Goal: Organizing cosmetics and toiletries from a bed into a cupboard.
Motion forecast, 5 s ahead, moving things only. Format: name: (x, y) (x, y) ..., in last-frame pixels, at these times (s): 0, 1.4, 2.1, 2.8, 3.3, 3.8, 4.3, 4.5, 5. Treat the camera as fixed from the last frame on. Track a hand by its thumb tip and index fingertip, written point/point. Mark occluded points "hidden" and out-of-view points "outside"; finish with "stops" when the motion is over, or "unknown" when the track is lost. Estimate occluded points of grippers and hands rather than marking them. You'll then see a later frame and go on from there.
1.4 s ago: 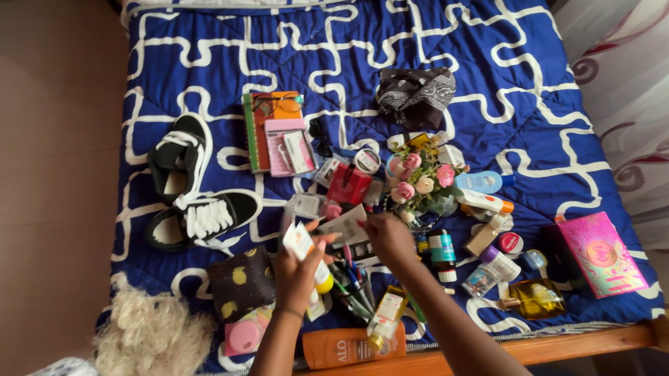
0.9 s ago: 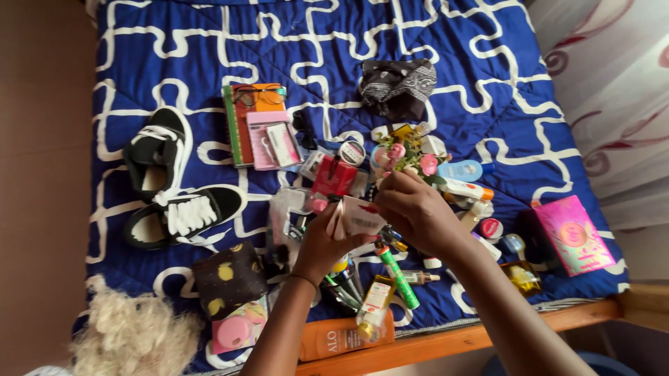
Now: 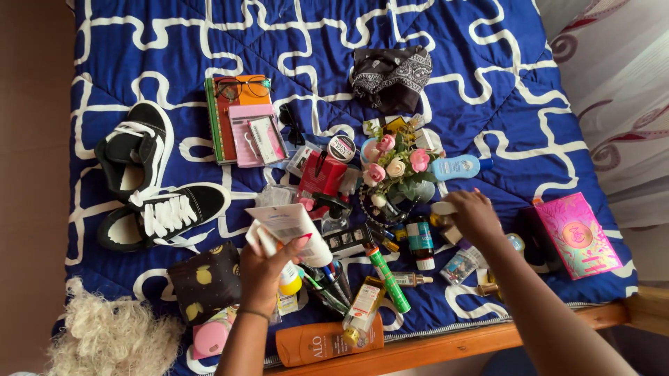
large white tube with orange circle: (293, 230) (231, 254) (234, 256) (269, 245) (235, 254) (164, 279) (110, 297) (103, 301) (112, 288)
white tube with yellow cap: (281, 265) (223, 294) (224, 297) (262, 283) (230, 293) (165, 322) (108, 344) (100, 348) (112, 338)
slim pink tube: (255, 240) (189, 271) (191, 273) (230, 260) (192, 273) (115, 306) (55, 331) (45, 335) (58, 317)
green tube with orange cap: (388, 280) (445, 234) (469, 229) (486, 226) (505, 218) (333, 302) (259, 302) (235, 302) (382, 322)
small white and green carton: (287, 303) (287, 303) (287, 303) (287, 303) (287, 303) (287, 303) (283, 267) (262, 272) (421, 258)
artificial flower bouquet in a pot: (396, 165) (393, 162) (418, 162) (534, 167) (530, 162) (439, 165) stops
white tube with orange cap: (445, 208) (496, 206) stops
left hand: (301, 243)/(292, 228) (241, 266)/(231, 254) (243, 268)/(236, 258) (277, 259)/(268, 251) (241, 266)/(230, 256) (171, 289)/(163, 284) (118, 310)/(117, 303) (108, 315)/(108, 306) (120, 300)/(116, 294)
right hand: (448, 212)/(444, 202) (405, 208)/(406, 197) (423, 201)/(427, 190) (502, 192)/(511, 199) (507, 199)/(523, 200) (349, 294)/(352, 283) (268, 288)/(286, 299) (261, 303)/(277, 296) (409, 268)/(416, 271)

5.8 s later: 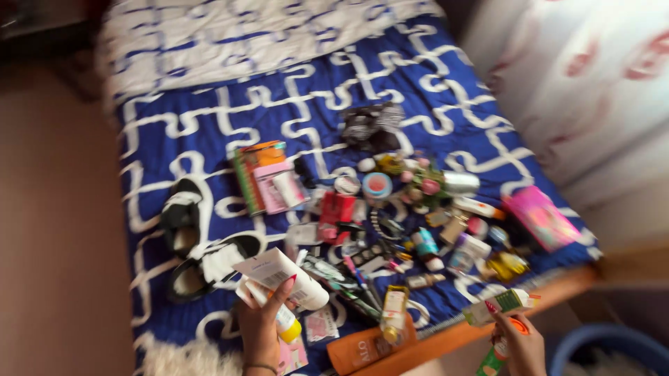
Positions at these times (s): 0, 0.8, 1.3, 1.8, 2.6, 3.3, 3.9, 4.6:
large white tube with orange circle: (282, 277) outside hidden hidden hidden hidden hidden hidden
white tube with yellow cap: (281, 316) outside outside hidden hidden hidden hidden hidden
slim pink tube: (247, 296) outside outside hidden hidden hidden hidden hidden
green tube with orange cap: (500, 351) outside hidden hidden hidden hidden hidden hidden
small white and green carton: (498, 306) outside hidden hidden hidden hidden hidden hidden
left hand: (287, 286)/(275, 277) outside/(518, 373) unknown
right hand: (499, 316)/(499, 319) outside unknown

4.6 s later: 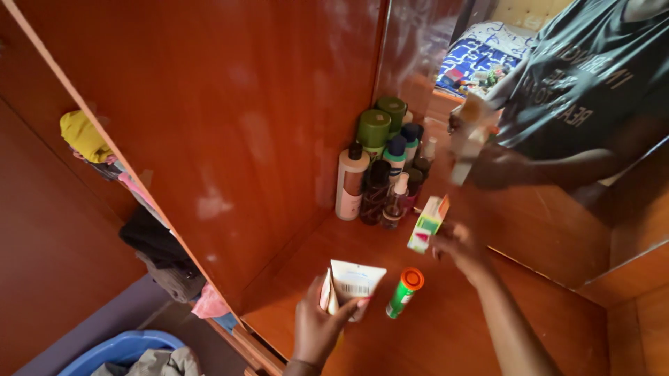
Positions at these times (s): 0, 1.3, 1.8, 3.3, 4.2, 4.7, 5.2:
large white tube with orange circle: (355, 284) (360, 213) (365, 215) (393, 216) (364, 223) (331, 196) (332, 188)
white tube with yellow cap: (332, 297) (347, 232) (350, 229) (369, 237) (327, 236) (321, 234) (329, 231)
slim pink tube: (325, 291) (339, 219) (344, 221) (362, 228) (321, 234) (316, 233) (324, 230)
small white and green carton: (428, 225) (435, 236) (434, 217) (427, 193) stops
left hand: (364, 302)/(344, 278) (376, 230)/(350, 208) (381, 232)/(356, 210) (388, 236)/(368, 245) (343, 240)/(323, 214) (328, 237)/(321, 223) (341, 237)/(322, 218)
right hand: (431, 242)/(431, 232) (405, 255)/(435, 235) (412, 234)/(432, 221) (386, 257)/(391, 237) (372, 247)/(359, 232) (347, 220)/(339, 222) (333, 217)/(328, 216)

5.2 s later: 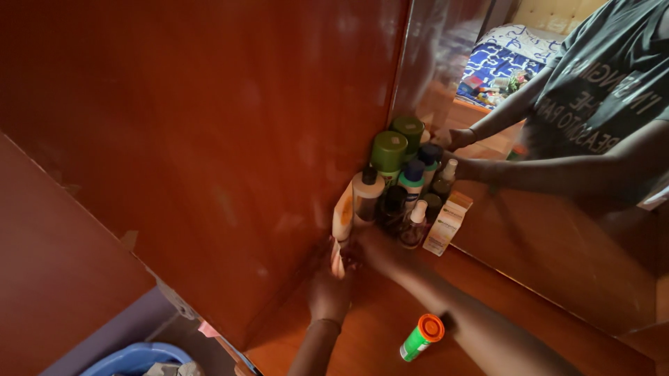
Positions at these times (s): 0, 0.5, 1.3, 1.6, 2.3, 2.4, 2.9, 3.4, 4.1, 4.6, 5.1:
white tube with yellow cap: (340, 261) (350, 275) (387, 271) (378, 259) (363, 238) (362, 238) (363, 240) hidden hidden hidden hidden
slim pink tube: (334, 259) (331, 272) (336, 286) (354, 269) (332, 272) (337, 269) (347, 260) (360, 246) stops
green tube with orange cap: (420, 337) (420, 337) (420, 337) (420, 337) (420, 337) (420, 337) (420, 337) (420, 337) (411, 319) (389, 250) (365, 271)
left hand: (352, 268)/(332, 246) (353, 269)/(350, 282) (353, 299)/(330, 281) (359, 294)/(339, 281) (345, 289)/(337, 281) (345, 290)/(333, 276) (345, 288)/(335, 270) (357, 271)/(349, 262) (359, 268)/(348, 263) (358, 272)/(343, 261) (335, 289)/(334, 279)
right hand: (344, 249)/(338, 248) (373, 304)/(359, 284) (376, 291)/(370, 272) (374, 281)/(376, 250) (362, 256)/(366, 245) (361, 256)/(365, 246) (379, 263)/(384, 265) (413, 278)/(408, 277) (404, 351)/(402, 324) (384, 280)/(388, 263) (364, 298)/(369, 287)

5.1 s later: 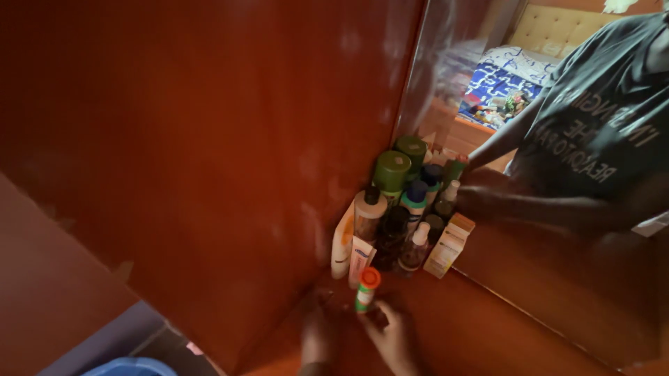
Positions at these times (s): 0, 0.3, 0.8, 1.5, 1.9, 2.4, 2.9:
green tube with orange cap: (366, 290) (335, 273) (328, 264) (323, 264) (321, 265) (320, 267) (291, 300)
left hand: (333, 307)/(332, 295) (328, 323)/(318, 310) (330, 323)/(315, 298) (328, 325)/(312, 298) (321, 325)/(308, 301) (312, 338)/(303, 314) (295, 363)/(282, 342)
right hand: (363, 317)/(368, 306) (336, 303)/(338, 293) (329, 295)/(334, 289) (323, 294)/(328, 287) (323, 296)/(327, 287) (325, 297)/(328, 281) (300, 329)/(304, 316)

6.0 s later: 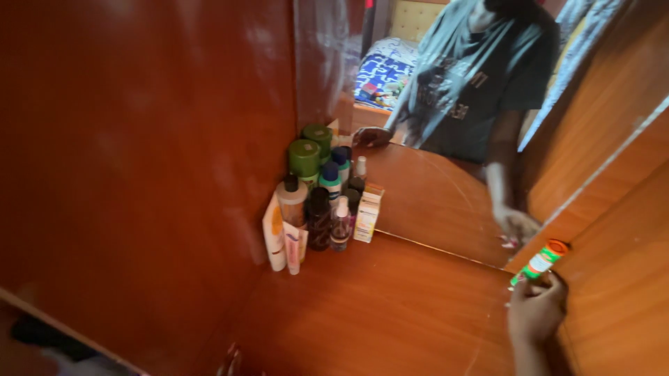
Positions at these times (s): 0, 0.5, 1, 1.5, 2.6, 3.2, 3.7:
green tube with orange cap: (539, 263) (427, 248) (361, 225) (362, 222) (322, 246) (311, 248) (305, 248)
right hand: (525, 282)/(546, 276) (415, 269)/(422, 255) (354, 254)/(362, 244) (356, 251)/(365, 243) (325, 276)/(329, 262) (310, 279)/(315, 269) (306, 281)/(307, 262)

